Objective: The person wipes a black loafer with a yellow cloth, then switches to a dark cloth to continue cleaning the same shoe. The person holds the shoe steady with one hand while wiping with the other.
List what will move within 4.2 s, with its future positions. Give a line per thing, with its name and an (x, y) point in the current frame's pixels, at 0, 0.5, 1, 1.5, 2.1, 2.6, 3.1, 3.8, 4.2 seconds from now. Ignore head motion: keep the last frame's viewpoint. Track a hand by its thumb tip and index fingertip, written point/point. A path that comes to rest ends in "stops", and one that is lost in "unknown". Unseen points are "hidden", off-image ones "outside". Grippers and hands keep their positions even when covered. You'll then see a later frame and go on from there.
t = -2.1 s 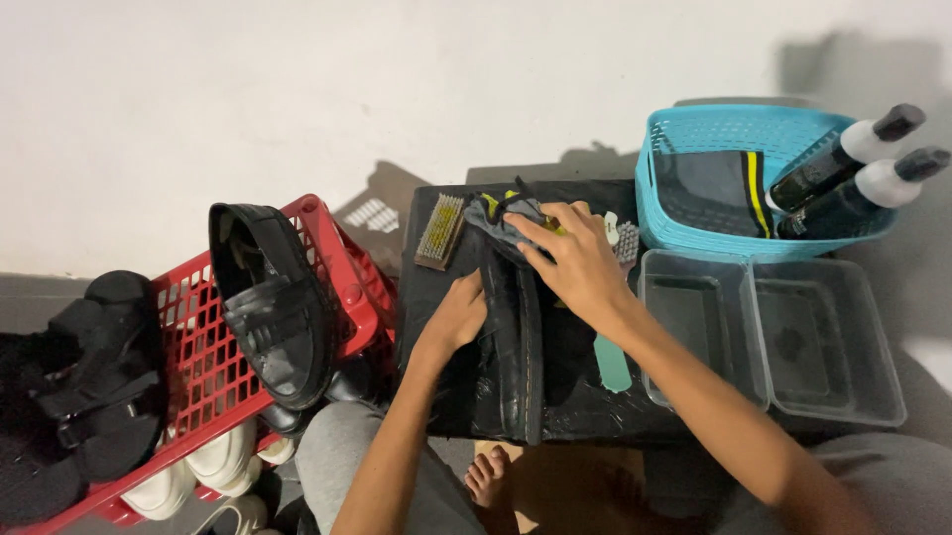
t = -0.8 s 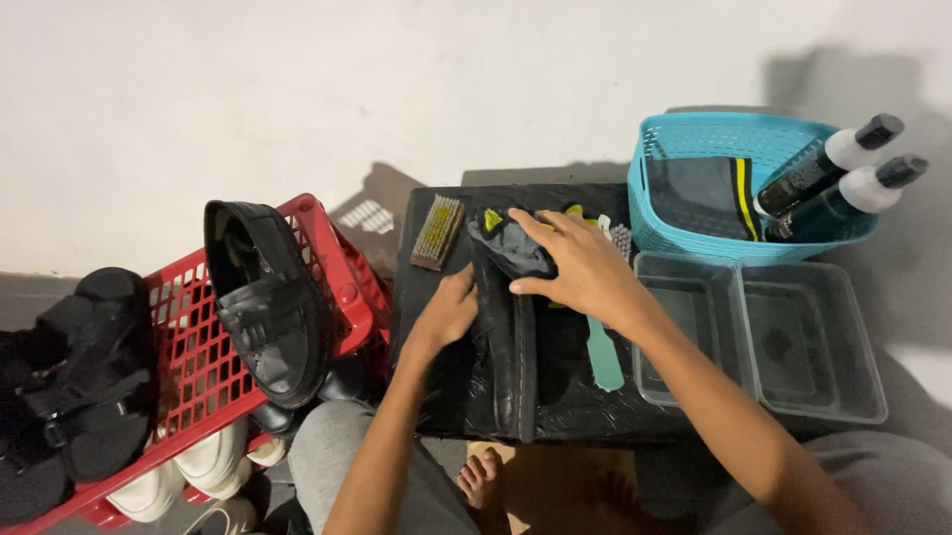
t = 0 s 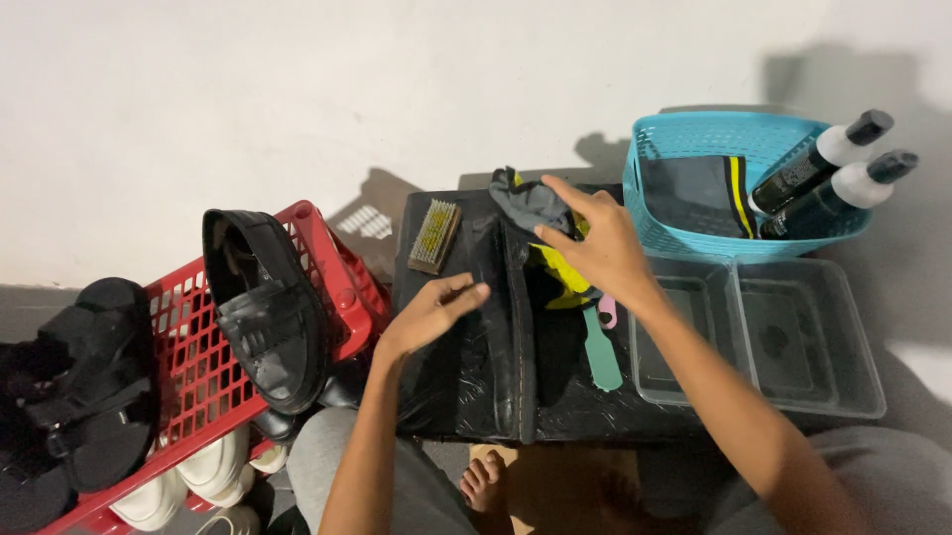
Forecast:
black leather loafer: (504, 327) (507, 324) (487, 313) (500, 318) (499, 324) (508, 329) (522, 324) stops
dark grey cloth with yellow patch: (534, 207) (537, 188) (539, 181) (538, 188) (522, 215) (512, 226) (513, 206) stops
left hand: (487, 287)/(489, 303) (511, 336)/(504, 313) (514, 291)/(492, 302) (467, 253)/(464, 257) (476, 283)/(460, 312) (497, 281)/(458, 288) (531, 272)/(469, 271) (522, 274)/(481, 262) (526, 280)/(479, 249)
right hand: (540, 230)/(546, 178) (542, 218)/(549, 159) (545, 215)/(555, 154) (541, 221)/(551, 157) (533, 239)/(538, 181) (527, 249)/(527, 191) (529, 225)/(523, 167) (523, 234)/(509, 192) (518, 228)/(509, 183)

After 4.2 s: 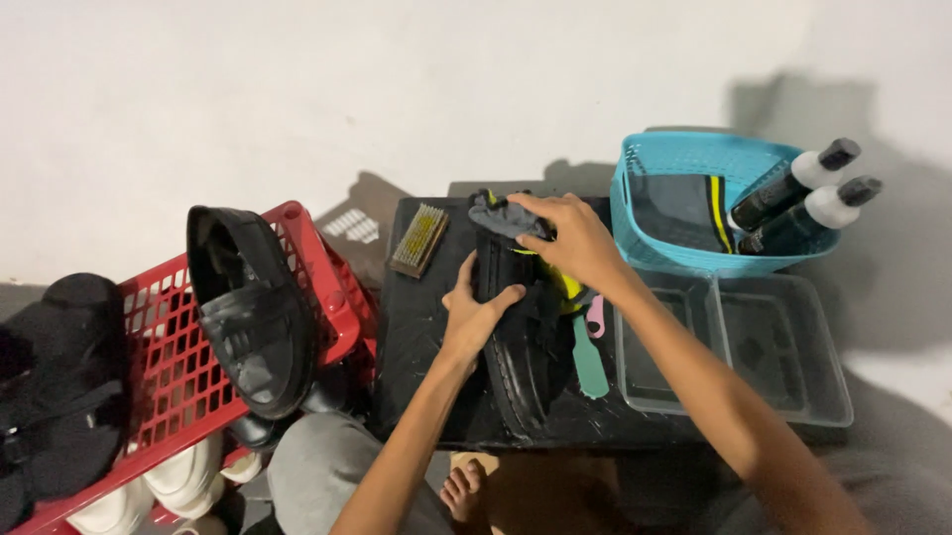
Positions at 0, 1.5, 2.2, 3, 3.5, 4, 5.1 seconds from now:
black leather loafer: (521, 327) (529, 335) (527, 332) (526, 337) (526, 334) (519, 340) (538, 340)
dark grey cloth with yellow patch: (510, 220) (506, 249) (504, 232) (497, 259) (500, 261) (496, 270) (513, 236)
left hand: (527, 289)/(477, 257) (518, 290)/(474, 261) (510, 306)/(479, 257) (509, 307)/(477, 262) (508, 300)/(485, 255) (502, 303)/(474, 262) (504, 307)/(491, 271)
right hand: (518, 238)/(511, 193) (499, 272)/(496, 241) (495, 247)/(495, 219) (493, 275)/(491, 254) (496, 276)/(501, 251) (503, 284)/(491, 257) (518, 249)/(522, 230)

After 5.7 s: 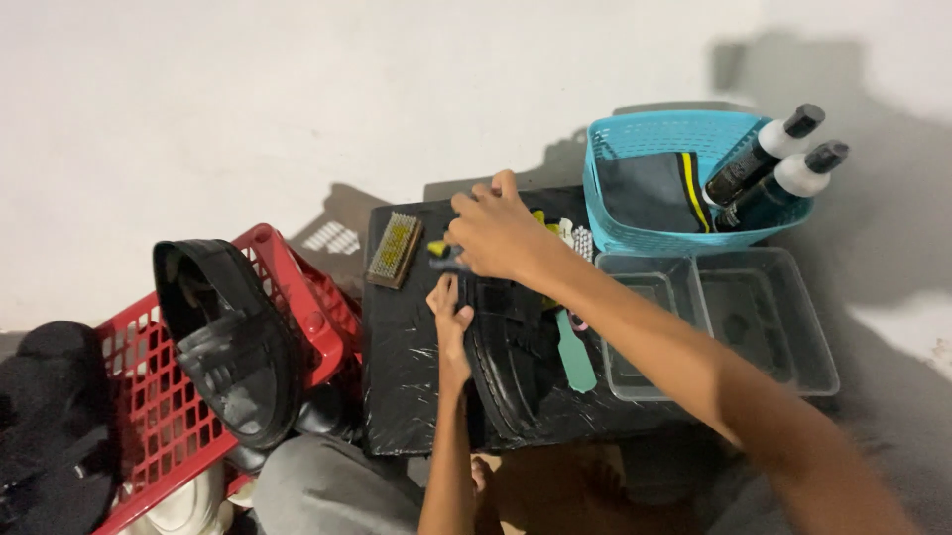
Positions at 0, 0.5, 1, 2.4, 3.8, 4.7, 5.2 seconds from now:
dark grey cloth with yellow patch: (457, 253) (455, 232) (461, 254) (459, 238) (456, 255) (477, 251) (476, 227)
right hand: (460, 254)/(474, 241) (457, 243)/(449, 224) (469, 266)/(449, 248) (468, 241)/(474, 232) (460, 263)/(454, 243) (481, 263)/(474, 243) (482, 246)/(473, 225)

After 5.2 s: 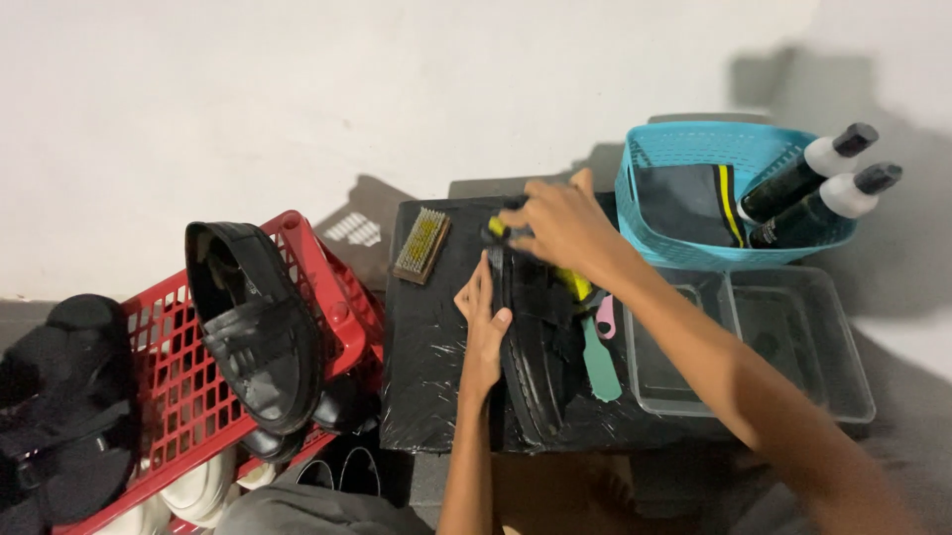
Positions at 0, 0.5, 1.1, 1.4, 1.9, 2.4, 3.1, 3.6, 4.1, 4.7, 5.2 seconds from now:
dark grey cloth with yellow patch: (512, 227) (506, 222) (504, 253) (503, 233) (499, 260) (492, 261) (494, 250) (505, 258) (511, 234) (500, 255) (501, 242)
left hand: (512, 306)/(485, 255) (508, 303)/(482, 253) (508, 307)/(485, 262) (505, 307)/(482, 259) (508, 308)/(489, 265) (499, 306)/(480, 262) (496, 309)/(475, 266) (517, 307)/(490, 259) (516, 304)/(489, 254) (496, 294)/(492, 247) (495, 301)/(482, 251)
right hand: (517, 248)/(508, 225) (507, 239)/(498, 214) (499, 248)/(481, 221) (515, 244)/(491, 234) (501, 271)/(496, 253) (499, 270)/(490, 254) (506, 252)/(480, 235) (510, 262)/(495, 251) (523, 239)/(510, 225) (506, 262)/(485, 250) (505, 238)/(515, 240)

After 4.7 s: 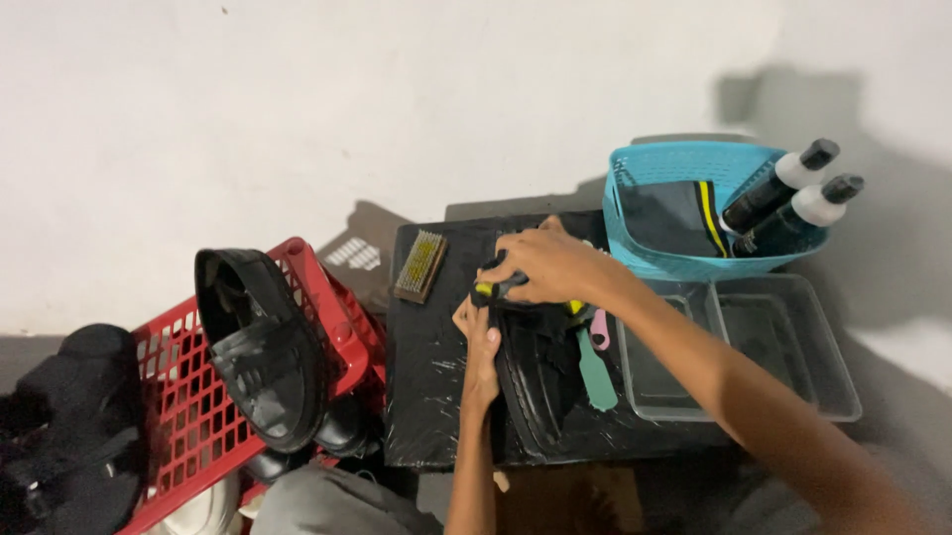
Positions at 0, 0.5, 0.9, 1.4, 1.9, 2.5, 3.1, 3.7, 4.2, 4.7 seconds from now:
dark grey cloth with yellow patch: (501, 285) (502, 275) (508, 290) (505, 283) (493, 267) (492, 280) (489, 249) stops
left hand: (499, 323)/(494, 278) (499, 330)/(484, 283) (510, 328)/(487, 279) (508, 333)/(479, 283) (503, 330)/(475, 287) (502, 330)/(470, 285) stops
right hand: (508, 292)/(487, 281) (506, 271)/(515, 273) (510, 279)/(502, 279) (508, 291)/(485, 278) (498, 279)/(478, 261) (499, 285)/(483, 279) (494, 255)/(480, 244) stops

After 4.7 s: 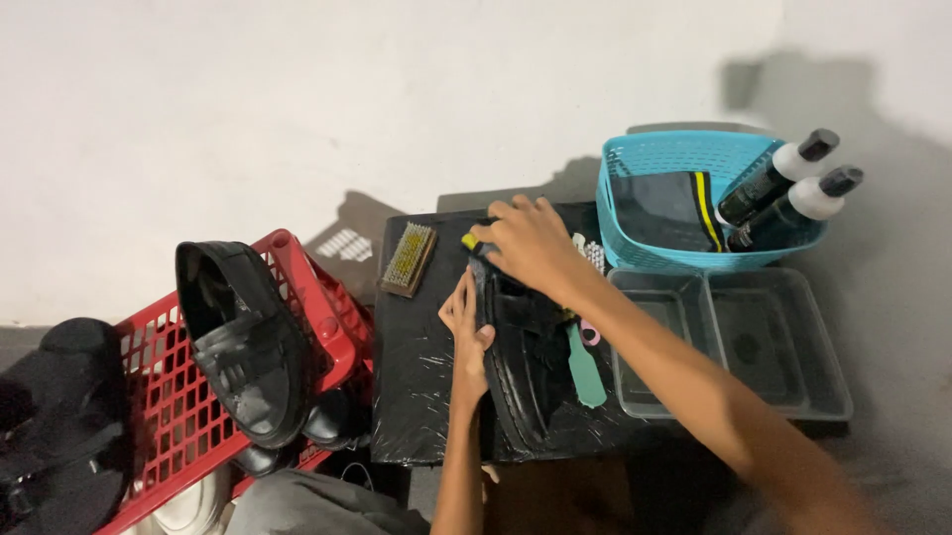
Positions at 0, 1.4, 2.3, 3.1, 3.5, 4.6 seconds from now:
dark grey cloth with yellow patch: (485, 242) (483, 254) (485, 259) stops
right hand: (491, 252)/(485, 236) (489, 265)/(472, 251) (486, 266)/(498, 263) (466, 249)/(494, 257) (482, 266)/(481, 252) (487, 271)/(473, 257)

